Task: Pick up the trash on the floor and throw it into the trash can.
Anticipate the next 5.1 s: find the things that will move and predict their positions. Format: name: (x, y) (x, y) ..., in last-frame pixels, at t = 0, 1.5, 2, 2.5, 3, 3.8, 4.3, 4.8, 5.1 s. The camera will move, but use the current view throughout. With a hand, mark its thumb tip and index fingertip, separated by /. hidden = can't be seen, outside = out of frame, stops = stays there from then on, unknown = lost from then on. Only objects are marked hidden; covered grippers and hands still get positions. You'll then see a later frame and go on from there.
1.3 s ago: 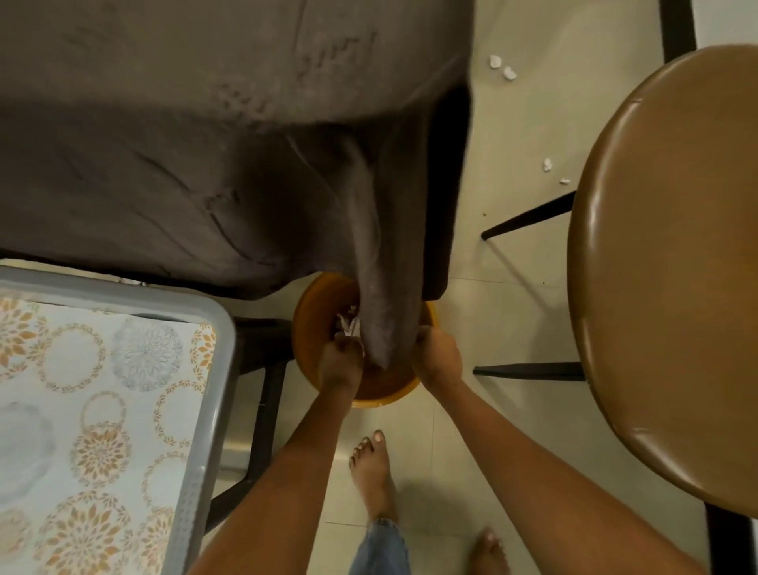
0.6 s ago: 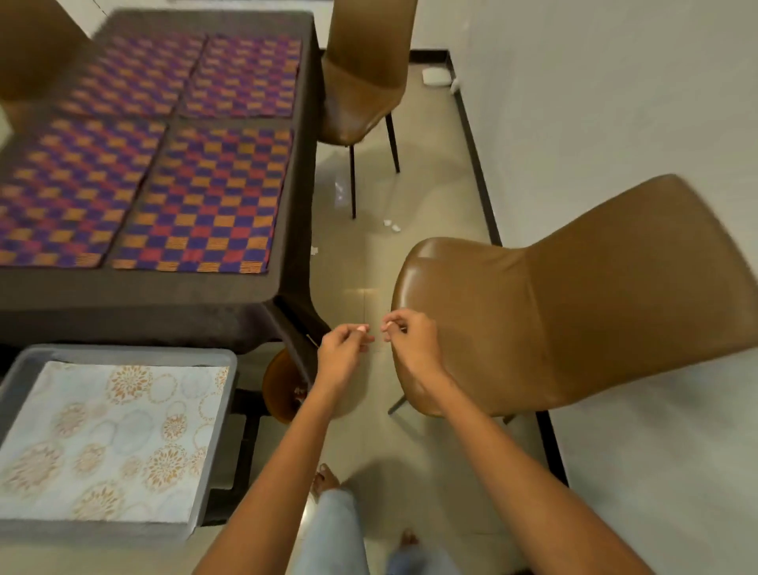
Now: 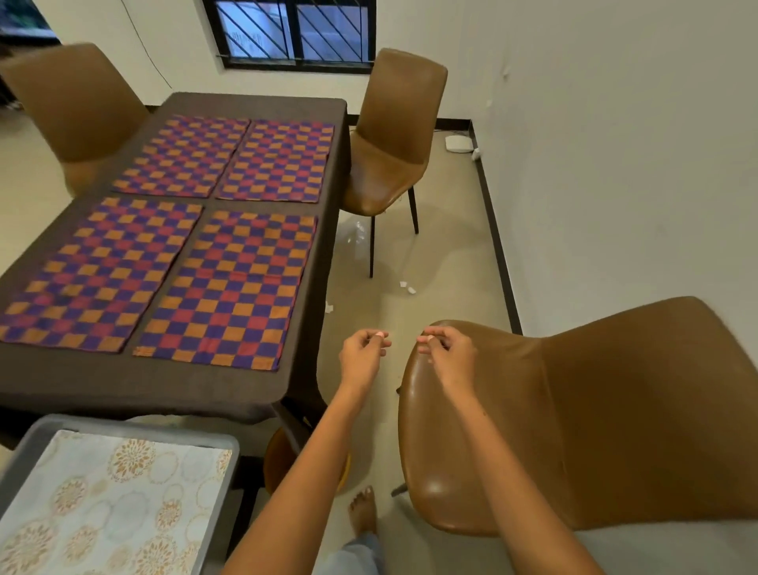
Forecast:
crumpled white paper: (329, 308) (329, 308) (329, 308) (322, 303) (352, 300) (398, 296) (394, 299) (424, 312) (428, 329)
white paper ball: (403, 283) (403, 283) (403, 283) (403, 283) (403, 283) (403, 283) (414, 294) (427, 306) hidden
left hand: (378, 334)/(387, 334) (374, 196)/(378, 198) (369, 243)/(374, 240) (337, 297)/(332, 293) (368, 283)/(368, 287) (401, 283)/(403, 283) (398, 286)/(400, 287) (435, 299)/(431, 302) (438, 317)/(438, 319)
right hand: (433, 339)/(423, 332) (411, 202)/(407, 202) (383, 240)/(378, 242) (361, 289)/(357, 291) (388, 289)/(384, 291) (401, 288)/(400, 286) (404, 293)/(403, 292) (433, 302)/(433, 300) (437, 334)/(440, 331)

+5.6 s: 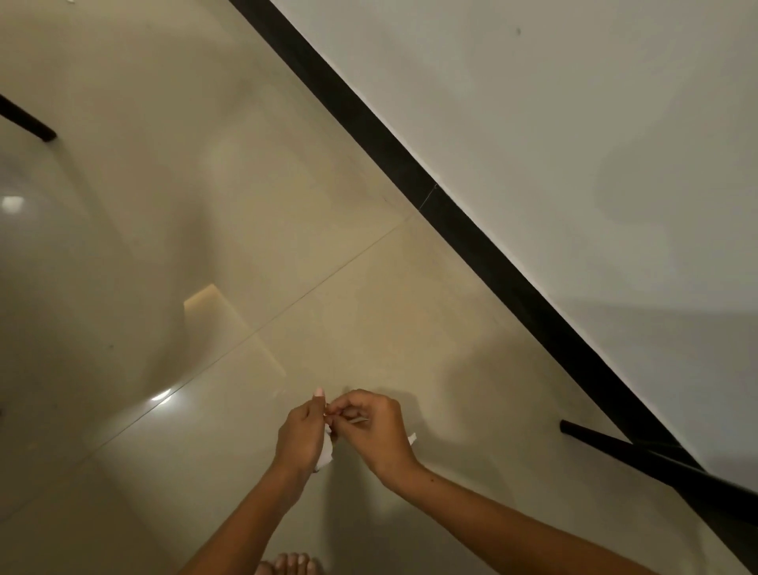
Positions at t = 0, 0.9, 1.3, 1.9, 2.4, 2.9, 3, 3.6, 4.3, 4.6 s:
crumpled white paper: (324, 451) (224, 408) (173, 386) hidden hidden hidden hidden hidden hidden hidden
tiny white paper scrap: (412, 439) (356, 424) hidden hidden hidden hidden hidden hidden hidden hidden
left hand: (320, 390)/(339, 425) (302, 394)/(313, 413) (176, 329)/(183, 359) unknown
right hand: (329, 419)/(325, 415) (353, 423)/(348, 421) (185, 346)/(181, 344) unknown

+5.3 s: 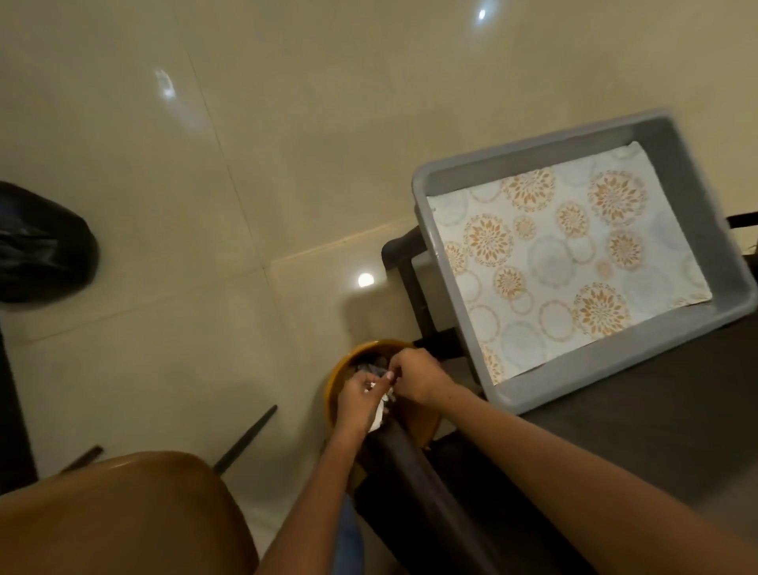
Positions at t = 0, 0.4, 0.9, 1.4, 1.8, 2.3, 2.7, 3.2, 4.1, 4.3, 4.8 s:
crumpled white paper: (378, 410) (380, 388) hidden hidden hidden hidden hidden hidden hidden hidden hidden
left hand: (392, 375)/(385, 390) (386, 389)/(380, 386) (373, 386)/(386, 393) (597, 495)/(596, 481) unknown
right hand: (390, 381)/(388, 382) (389, 407)/(390, 398) (389, 401)/(387, 397) outside/(563, 550) unknown

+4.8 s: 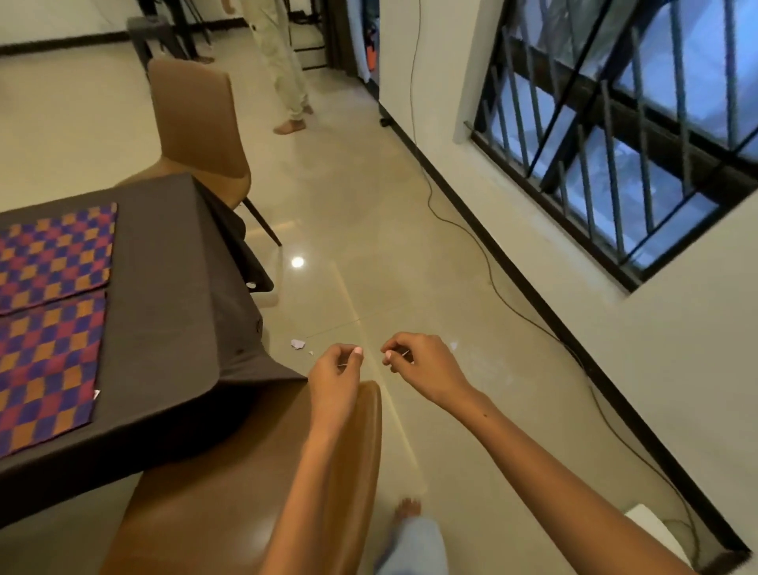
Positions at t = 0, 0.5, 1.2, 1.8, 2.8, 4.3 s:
white paper scrap: hidden hidden hidden (273, 261) (330, 368) hidden
left hand: (357, 343)/(363, 344) (322, 242)/(326, 246) (289, 194)/(293, 199) (272, 263)/(278, 265) (337, 374)/(334, 376) (369, 391)/(367, 391)
right hand: (386, 348)/(380, 348) (359, 239)/(356, 245) (301, 178)/(300, 184) (281, 245)/(278, 250) (332, 367)/(328, 372) (355, 386)/(358, 390)

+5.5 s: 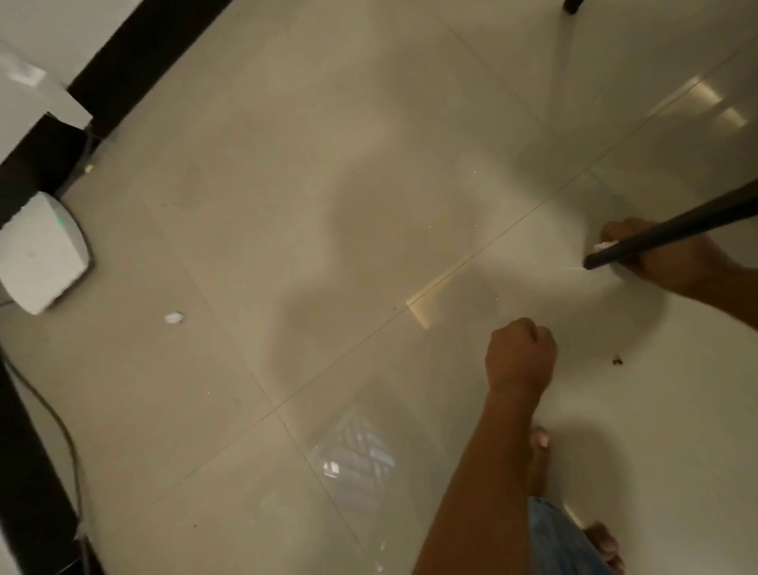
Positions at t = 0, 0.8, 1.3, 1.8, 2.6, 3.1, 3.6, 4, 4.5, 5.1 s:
left hand: (534, 334)/(536, 354) (611, 434)/(608, 442) (678, 425)/(669, 436) (491, 322)/(503, 335) (146, 334)/(134, 332) (220, 263)/(232, 255) unknown
right hand: (621, 254)/(616, 243) outside outside (509, 348)/(501, 363) (190, 283)/(218, 285) (285, 235)/(307, 246) unknown

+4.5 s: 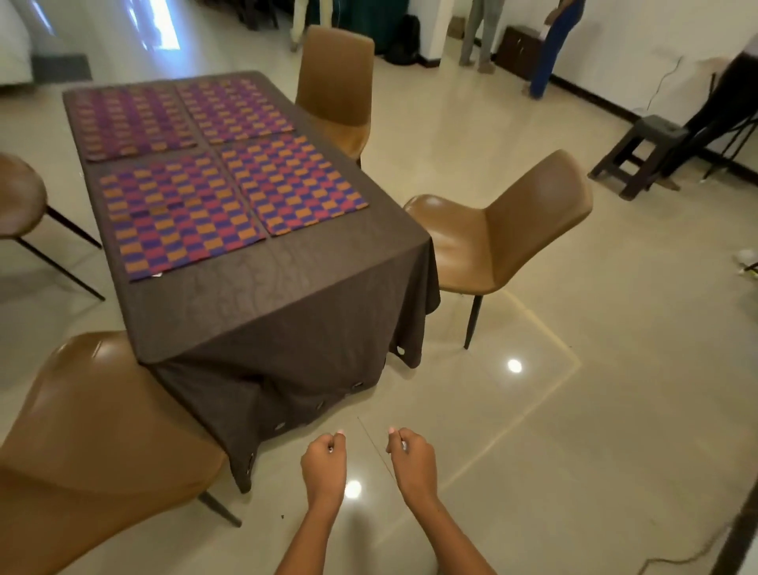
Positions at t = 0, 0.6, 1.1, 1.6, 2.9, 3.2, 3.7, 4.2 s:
left hand: (341, 431)/(339, 455) (432, 331)/(440, 350) (474, 269)/(483, 284) (478, 209)/(484, 220) (521, 99)/(530, 99) (500, 67)/(508, 66) (436, 32)/(442, 34) outside
right hand: (396, 426)/(391, 451) (474, 314)/(471, 331) (509, 266)/(508, 278) (504, 197)/(513, 210) (529, 86)/(539, 94) (506, 60)/(515, 67) (439, 25)/(447, 32) outside

